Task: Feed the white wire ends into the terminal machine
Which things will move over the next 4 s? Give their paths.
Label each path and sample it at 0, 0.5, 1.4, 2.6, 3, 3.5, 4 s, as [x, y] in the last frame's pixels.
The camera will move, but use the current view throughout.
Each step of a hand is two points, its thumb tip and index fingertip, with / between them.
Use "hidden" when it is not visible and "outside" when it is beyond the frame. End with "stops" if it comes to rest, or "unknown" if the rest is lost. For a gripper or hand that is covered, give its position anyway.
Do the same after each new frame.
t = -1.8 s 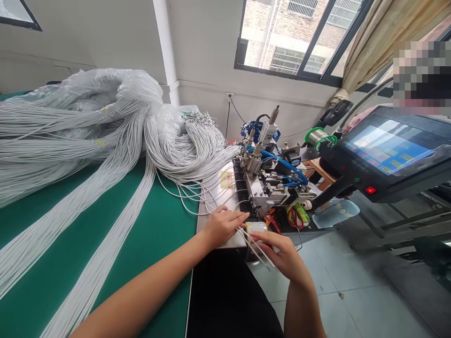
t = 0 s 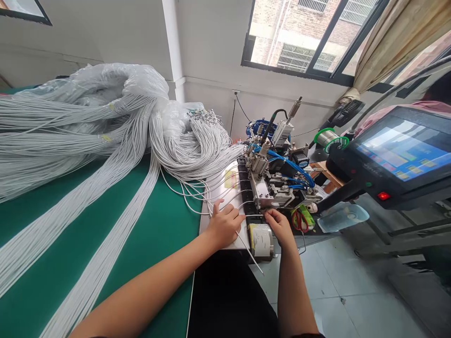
single white wire: [254, 215] [253, 216] [248, 202] stops
single white wire: [251, 255] [252, 255] [256, 255] [260, 221] [255, 215] [253, 216] [246, 203]
left hand: [237, 220]/[244, 219] [236, 220]/[244, 218] [244, 222]/[252, 216] [241, 221]/[249, 220] [236, 220]/[246, 216] [237, 219]/[246, 216] [235, 217]/[240, 209]
right hand: [265, 214]/[267, 220] [265, 214]/[268, 222] [253, 256]/[247, 253] [270, 220]/[267, 220] [266, 214]/[267, 220] [265, 214]/[268, 222] [276, 220]/[274, 227]

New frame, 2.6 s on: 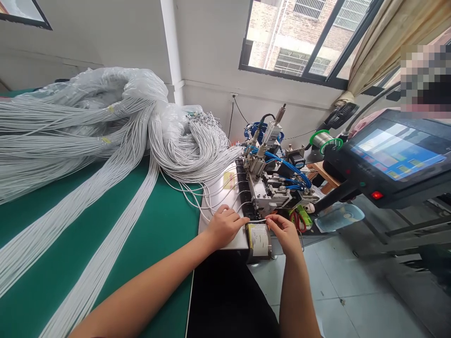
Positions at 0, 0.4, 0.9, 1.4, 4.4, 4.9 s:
white wire bunch with metal terminals: [218, 162] [218, 162] [218, 162] [218, 162] [178, 133] [175, 131]
single white wire: [258, 221] [253, 215] [251, 216] [244, 203] stops
left hand: [239, 221]/[247, 220] [235, 220]/[244, 216] [235, 219]/[244, 216] [233, 218]/[239, 209] [187, 128]/[197, 139] [187, 126]/[194, 138]
right hand: [267, 219]/[265, 220] [264, 214]/[265, 220] [262, 214]/[266, 222] [273, 220]/[271, 227] unknown

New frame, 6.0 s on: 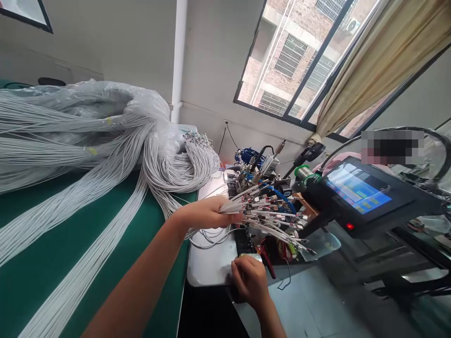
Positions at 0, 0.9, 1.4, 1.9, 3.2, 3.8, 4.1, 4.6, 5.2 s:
white wire bunch with metal terminals: [236, 207] [240, 220] [243, 228] [242, 235] [240, 235] [242, 237] [242, 238] [243, 241] [243, 243]
left hand: [244, 219]/[231, 227] [247, 231]/[223, 232] [246, 237]/[222, 235] [243, 247]/[227, 249] [245, 242]/[224, 245] [249, 240]/[226, 244] [249, 244]/[225, 245] [249, 251]/[226, 249] [249, 254]/[227, 253]
right hand: [235, 265]/[234, 273] [235, 264]/[232, 272] [264, 261]/[260, 266] [292, 251]/[283, 251] [287, 248]/[279, 250] [282, 248]/[276, 251] [286, 248]/[276, 249] [285, 250]/[275, 249] [282, 249]/[275, 255]

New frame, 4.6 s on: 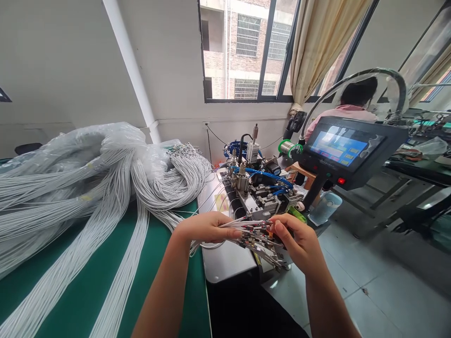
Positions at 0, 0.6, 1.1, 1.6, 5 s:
white wire bunch with metal terminals: [238, 229] [238, 231] [237, 231] [237, 228] [191, 161]
left hand: [242, 236]/[226, 241] [243, 239]/[229, 245] [243, 239]/[232, 246] [236, 235]/[221, 239] [187, 174]/[186, 159]
right hand: [276, 224]/[269, 226] [273, 224]/[270, 231] [274, 222]/[276, 238] [284, 221]/[276, 227] unknown

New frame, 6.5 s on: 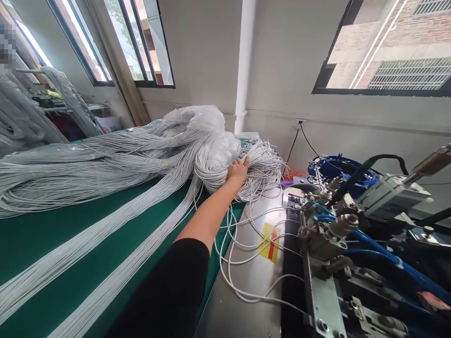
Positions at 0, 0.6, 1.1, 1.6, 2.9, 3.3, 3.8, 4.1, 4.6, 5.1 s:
white wire bundle with stripped ends: [134, 263] [134, 263] [181, 208] [181, 223] outside outside outside outside outside outside
white wire bunch with metal terminals: [247, 167] [243, 178] stops
left hand: [244, 168]/[247, 157] [220, 209]/[227, 200] [195, 205]/[188, 198] [194, 219]/[190, 214] outside outside outside outside outside outside

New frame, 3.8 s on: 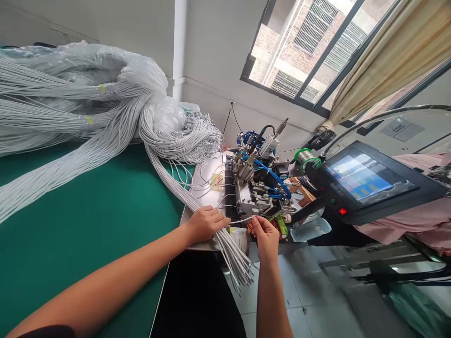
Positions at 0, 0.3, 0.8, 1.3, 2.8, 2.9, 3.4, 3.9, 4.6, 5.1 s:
white wire bundle with stripped ends: [217, 232] [216, 230] [215, 231] [215, 229] [220, 238] [220, 240] [215, 244] [209, 237] [212, 232] [214, 232]
single white wire: [242, 221] [238, 217] [236, 218] [232, 216] [223, 204] stops
single white wire: hidden hidden hidden hidden [249, 252] [251, 244] [244, 232] [235, 219] stops
left hand: [227, 224]/[228, 221] [226, 220]/[229, 219] [221, 222]/[230, 218] [218, 221]/[227, 219] [220, 222]/[229, 224] [224, 226]/[231, 228] [226, 231]/[231, 232] [221, 224]/[225, 221] [216, 220]/[217, 221] [215, 222]/[219, 220]
right hand: [254, 218]/[251, 217] [253, 216]/[250, 215] [248, 220]/[247, 220] [245, 219]/[246, 225] [259, 255]/[261, 261] [263, 245]/[264, 251] [262, 221]/[262, 224] [248, 217]/[248, 223] [244, 219]/[246, 226] [245, 220]/[247, 228]

